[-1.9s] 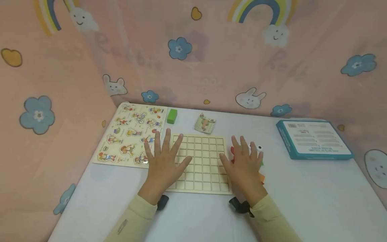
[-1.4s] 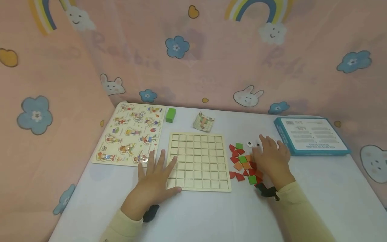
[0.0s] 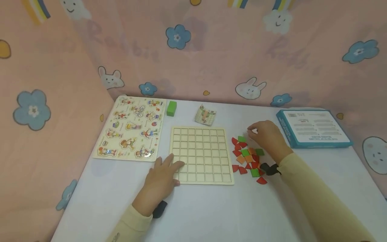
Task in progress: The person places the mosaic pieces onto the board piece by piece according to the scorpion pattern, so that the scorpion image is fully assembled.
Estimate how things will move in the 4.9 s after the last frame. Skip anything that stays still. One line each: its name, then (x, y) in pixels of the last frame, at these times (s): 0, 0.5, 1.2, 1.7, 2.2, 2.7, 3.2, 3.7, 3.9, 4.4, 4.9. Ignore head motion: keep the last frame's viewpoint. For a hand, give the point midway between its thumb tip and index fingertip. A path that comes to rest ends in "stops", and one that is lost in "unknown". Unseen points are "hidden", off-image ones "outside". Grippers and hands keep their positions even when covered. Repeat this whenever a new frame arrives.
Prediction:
white eye tile: (254, 130) (205, 133) (207, 130) (207, 128) (207, 128) hidden hidden hidden hidden (206, 128) (206, 131)
white eye tile: (251, 137) (251, 137) (251, 137) (251, 137) (252, 136) (200, 130) (194, 130) stops
right hand: (252, 134) (212, 132) (215, 130) (252, 135) (254, 139) (206, 132) (197, 133) (198, 132) (199, 131) (212, 125) (211, 132)

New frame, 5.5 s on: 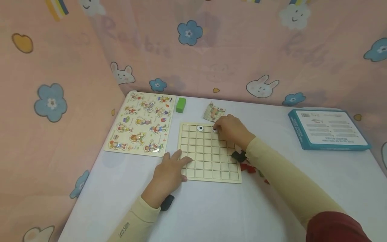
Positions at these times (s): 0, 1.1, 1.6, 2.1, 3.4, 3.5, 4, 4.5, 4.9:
green square tile: hidden (258, 135) (228, 134) (222, 136) stops
green square tile: (254, 152) (254, 152) hidden hidden (259, 138) (260, 135) (250, 118) (192, 129) (192, 134)
right hand: (221, 129) (263, 140) (236, 137) (229, 138) (265, 144) (266, 141) (254, 120) (199, 129) (199, 136)

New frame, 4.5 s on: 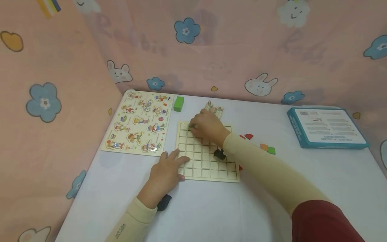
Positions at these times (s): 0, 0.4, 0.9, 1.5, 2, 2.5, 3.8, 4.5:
green square tile: (272, 151) (272, 151) (272, 151) (271, 150) (279, 145) (218, 125) (214, 141) (214, 141)
right hand: (197, 128) (197, 136) (202, 130) (274, 151) (281, 146) (225, 125) (224, 140) (265, 173)

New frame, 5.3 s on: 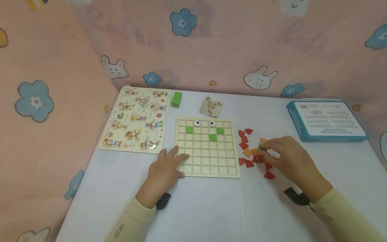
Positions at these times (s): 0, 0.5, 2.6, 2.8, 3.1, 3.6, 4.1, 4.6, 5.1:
green square tile: (261, 147) (201, 132) (197, 137) stops
orange square tile: (264, 141) (264, 141) (264, 141) (263, 136) (233, 122) (204, 131) stops
right hand: (262, 153) (207, 133) (269, 146) (268, 141) (239, 127) (210, 131) (211, 130) (249, 137) (251, 156)

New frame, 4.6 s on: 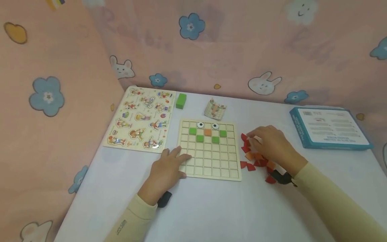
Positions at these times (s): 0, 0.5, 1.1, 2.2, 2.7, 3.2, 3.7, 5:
orange square tile: (250, 156) (247, 155) (225, 143) (208, 138) stops
orange square tile: (271, 165) (271, 165) (271, 165) (271, 165) (271, 165) (271, 165) (271, 165) (281, 161)
right hand: (252, 140) (253, 159) (231, 144) (218, 136) (264, 151) (276, 162) (279, 163) (285, 164)

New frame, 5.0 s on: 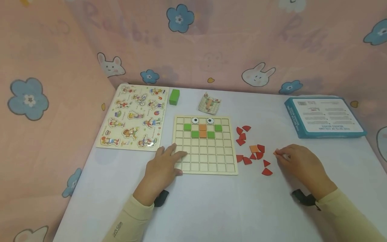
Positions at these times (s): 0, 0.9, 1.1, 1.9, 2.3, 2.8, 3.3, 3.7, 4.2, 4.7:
orange square tile: (277, 153) (203, 142) stops
orange square tile: (254, 149) (254, 149) (254, 149) (253, 149) (253, 149) (252, 148) (252, 147) (236, 148) (202, 150) (203, 150)
right hand: (280, 157) (210, 144) (209, 145) (220, 140) (258, 152) (256, 150) (258, 152) (240, 151) (212, 154) (210, 155)

